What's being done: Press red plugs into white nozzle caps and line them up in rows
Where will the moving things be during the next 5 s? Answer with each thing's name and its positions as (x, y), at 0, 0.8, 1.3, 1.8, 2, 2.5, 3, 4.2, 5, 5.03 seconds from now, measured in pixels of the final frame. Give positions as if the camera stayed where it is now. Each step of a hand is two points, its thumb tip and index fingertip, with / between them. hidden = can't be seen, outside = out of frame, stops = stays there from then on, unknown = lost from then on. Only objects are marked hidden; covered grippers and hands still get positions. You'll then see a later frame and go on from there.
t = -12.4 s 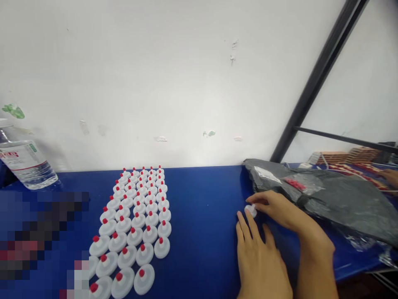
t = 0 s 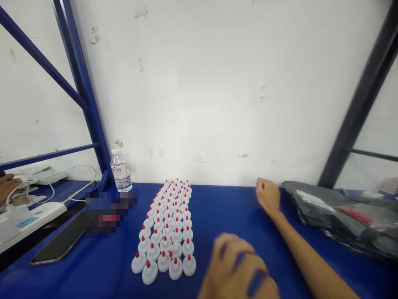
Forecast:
white nozzle cap: (189, 266) (189, 266) (189, 266) (219, 258) (247, 224) (253, 218) stops
small red plug: (189, 257) (189, 257) (189, 257) (215, 255) (243, 220) hidden hidden hidden hidden hidden
bunch of white nozzle caps: hidden hidden hidden hidden (163, 255) (163, 255) (163, 255) (169, 241) (171, 231) (171, 230)
right hand: (259, 180)/(256, 187) (252, 189)/(254, 196) (249, 189)/(252, 197) (249, 189)/(251, 199) (245, 187)/(239, 200) (238, 191)/(242, 212) (240, 192)/(239, 204) (227, 206)/(227, 212) (225, 209)/(227, 217) (225, 209)/(227, 217)

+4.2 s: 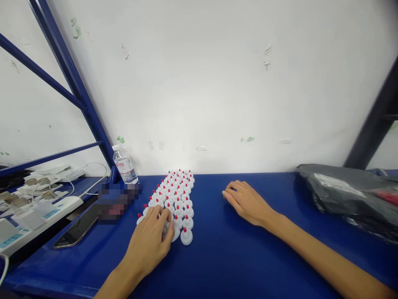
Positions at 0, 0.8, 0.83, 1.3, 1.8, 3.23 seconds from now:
bunch of white nozzle caps: (168, 229) (171, 220) (170, 219) (199, 187) (233, 190) (237, 192)
left hand: (171, 221)/(172, 223) (172, 212)/(167, 227) (171, 212)/(166, 227) (196, 171)/(193, 192) unknown
right hand: (226, 194)/(227, 200) (224, 197)/(227, 205) (224, 197)/(227, 205) (238, 176)/(232, 186) (236, 179)/(229, 177) (239, 180)/(237, 180)

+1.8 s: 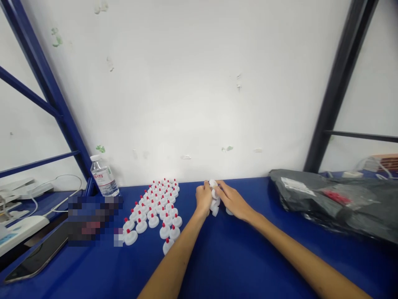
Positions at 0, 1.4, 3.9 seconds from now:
bunch of white nozzle caps: (214, 198) (218, 199) (229, 200)
right hand: (216, 187)/(210, 185) (219, 187)/(218, 188) (246, 184)/(245, 183)

